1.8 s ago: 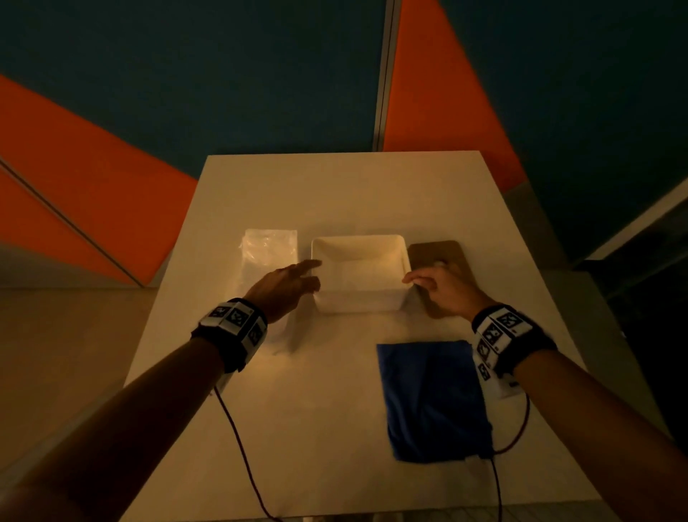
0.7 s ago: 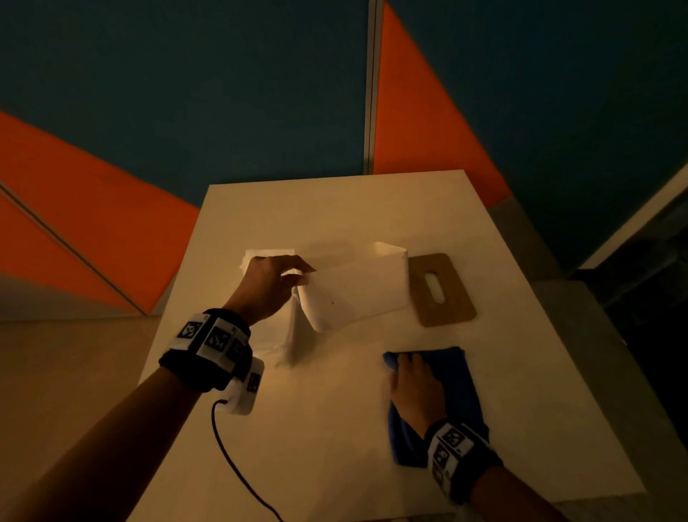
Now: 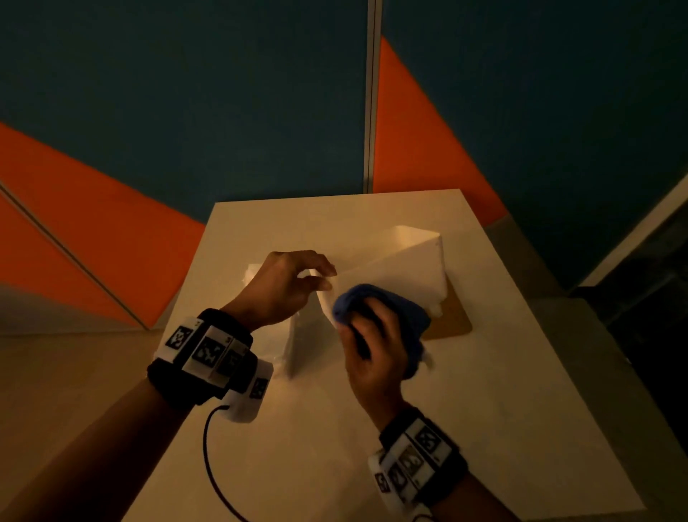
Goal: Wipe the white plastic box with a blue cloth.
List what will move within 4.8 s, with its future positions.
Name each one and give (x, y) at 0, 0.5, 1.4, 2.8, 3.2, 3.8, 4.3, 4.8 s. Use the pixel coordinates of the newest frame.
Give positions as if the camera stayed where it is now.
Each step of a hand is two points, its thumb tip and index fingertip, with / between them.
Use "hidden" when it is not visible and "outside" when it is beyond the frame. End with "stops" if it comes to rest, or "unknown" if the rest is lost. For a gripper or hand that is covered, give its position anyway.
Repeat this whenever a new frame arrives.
white plastic box: (385, 274) (392, 277) (364, 281) (341, 303) (355, 272) (365, 260) (371, 253) (376, 257)
blue cloth: (387, 323) (389, 311) (426, 304) (502, 313) (465, 292) (441, 297) (437, 261) (460, 279)
left hand: (323, 279)/(331, 273) (323, 285)/(333, 276) (292, 269)/(312, 270) (246, 265)/(265, 271) (302, 285)/(321, 246) (349, 254)/(360, 255) (344, 258)/(358, 253) (331, 253)/(342, 251)
right hand: (346, 318)/(349, 302) (344, 313)/(368, 273) (379, 328)/(457, 263) (451, 293)/(430, 275) (409, 261)/(419, 255) (437, 262)/(441, 260) (397, 267)/(439, 224) (465, 203)/(431, 199)

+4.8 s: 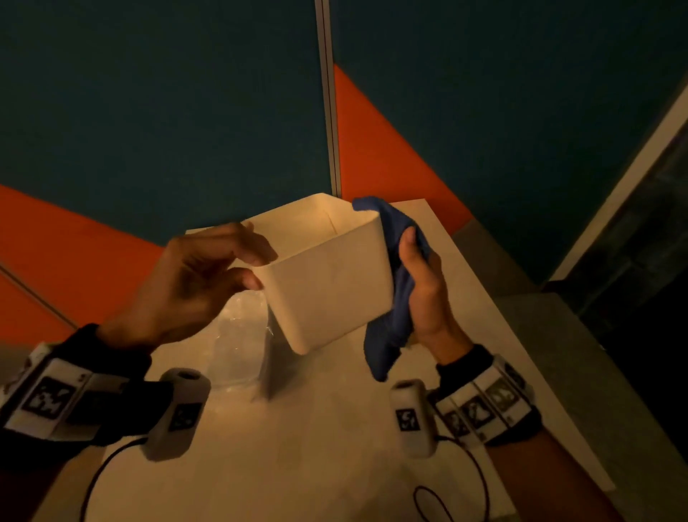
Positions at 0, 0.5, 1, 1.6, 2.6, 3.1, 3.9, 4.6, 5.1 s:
white plastic box: (317, 271) (321, 291) (328, 282) (340, 275) (311, 285) (302, 263) (345, 321) (338, 318) (316, 306)
blue cloth: (396, 285) (382, 301) (387, 283) (383, 284) (414, 287) (351, 297) (416, 355) (377, 356) (453, 363)
left hand: (271, 272)/(282, 269) (255, 276)/(273, 261) (288, 273)/(292, 261) (280, 274)/(283, 267) (222, 270)/(228, 264) (333, 279)/(322, 254) (307, 355)/(314, 344) (275, 303)/(283, 302) (266, 291)/(278, 293)
right hand: (399, 215)/(370, 213) (343, 259)/(337, 256) (391, 227)/(384, 216) (322, 274)/(358, 225) (385, 219)/(376, 231) (320, 248)/(324, 247) (381, 244)/(364, 266) (401, 289)/(396, 283) (456, 328)/(447, 322)

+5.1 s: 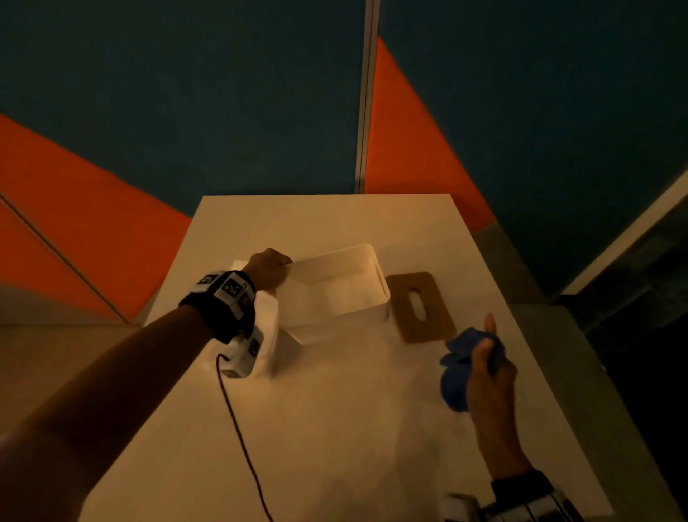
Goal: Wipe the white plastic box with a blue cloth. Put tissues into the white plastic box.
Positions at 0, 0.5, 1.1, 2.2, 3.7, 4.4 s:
blue cloth: (467, 368) (442, 401) (379, 407) (373, 404) stops
clear plastic tissue wrapper: (256, 323) (256, 323) (256, 323) (251, 314) (187, 317) (187, 317)
left hand: (283, 270)/(294, 273) (302, 262)/(306, 264) (315, 265)/(311, 246) (241, 346)/(239, 344) (241, 337)/(217, 328) (230, 322)/(226, 312)
right hand: (479, 334)/(468, 326) (453, 368)/(452, 382) (332, 411)/(336, 425) (277, 246)/(274, 250) (256, 279)/(249, 266) (247, 282)/(208, 274)

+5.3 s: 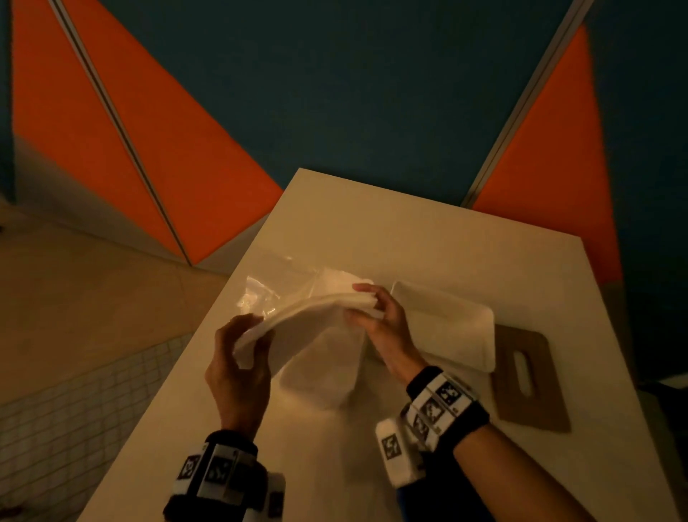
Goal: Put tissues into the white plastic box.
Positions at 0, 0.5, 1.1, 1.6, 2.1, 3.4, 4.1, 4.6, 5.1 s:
bunch of white tissues: (306, 323) (325, 317) (488, 338) (493, 333) (481, 337) (472, 328) stops
bunch of white tissues: hidden hidden hidden hidden hidden (330, 346) (333, 339) (314, 314) (305, 325)
left hand: (274, 334)/(252, 316) (274, 329)/(259, 293) (411, 310)/(424, 303) (408, 312)/(410, 308) (418, 339)/(404, 330) (305, 357)/(289, 347) (322, 351)/(309, 334) (280, 333)/(270, 319) (288, 347)/(248, 321)
right hand: (345, 313)/(354, 288) (349, 316)/(354, 295) (475, 326)/(487, 321) (459, 335)/(474, 316) (462, 339)/(462, 329) (329, 312)/(312, 305) (330, 308)/(314, 305) (350, 290)/(349, 266) (349, 299)/(352, 267)

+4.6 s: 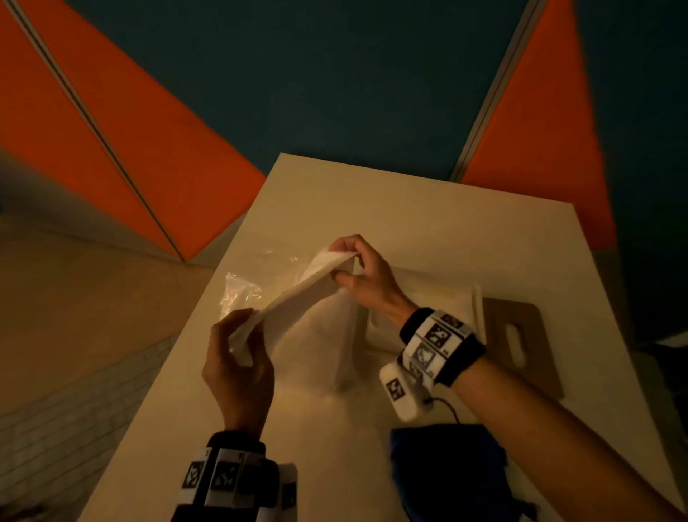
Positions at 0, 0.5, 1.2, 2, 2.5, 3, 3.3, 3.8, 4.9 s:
bunch of white tissues: (296, 301) (289, 313) (421, 295) (432, 315) (429, 312) (455, 300) (455, 300) (455, 300) hidden
bunch of white tissues: hidden hidden hidden hidden hidden (317, 333) (313, 335) (314, 335) (425, 291)
left hand: (260, 324)/(249, 310) (273, 336)/(228, 313) (383, 279)/(384, 258) (409, 305)/(411, 289) (422, 306)/(411, 313) (301, 348)/(278, 341) (306, 358)/(283, 347) (307, 356)/(281, 337) (384, 266)/(370, 238)
right hand: (333, 275)/(330, 250) (333, 284)/(334, 251) (464, 284)/(478, 256) (452, 309)/(460, 278) (454, 314)/(449, 305) (325, 298)/(311, 295) (309, 298)/(286, 291) (302, 294)/(286, 290) (469, 292)/(469, 275)

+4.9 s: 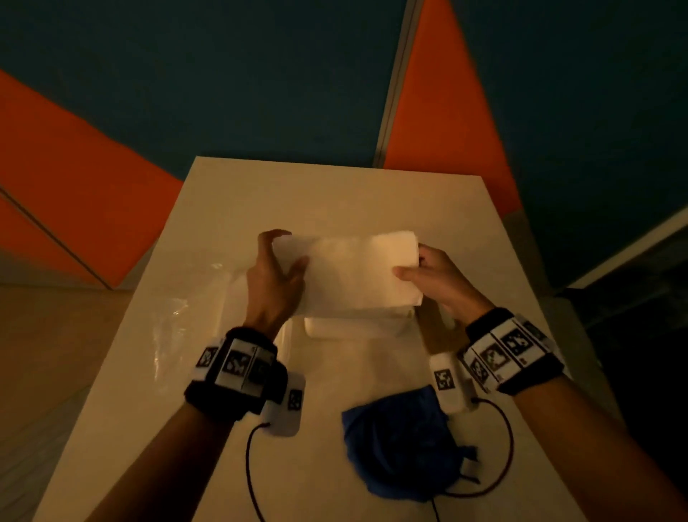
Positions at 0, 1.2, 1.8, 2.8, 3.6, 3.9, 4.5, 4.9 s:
bunch of white tissues: (347, 273) (363, 292) (356, 292) (356, 292) (356, 292) (356, 292) hidden hidden
bunch of white tissues: hidden (260, 318) (260, 318) (232, 325) (317, 243) (365, 243) (364, 280) (365, 283)
left hand: (305, 256)/(287, 231) (340, 302)/(331, 287) (271, 300)/(263, 286) (229, 338)/(220, 338) (249, 230)/(254, 222) (327, 242)/(324, 215) (320, 284)/(319, 262) (330, 296)/(322, 278)
right hand: (391, 268)/(391, 253) (391, 301)/(391, 293) (354, 292)/(359, 275) (257, 312)/(216, 286) (367, 211)/(369, 205) (414, 231)/(414, 227) (404, 272)/(406, 269) (398, 280)/(406, 266)

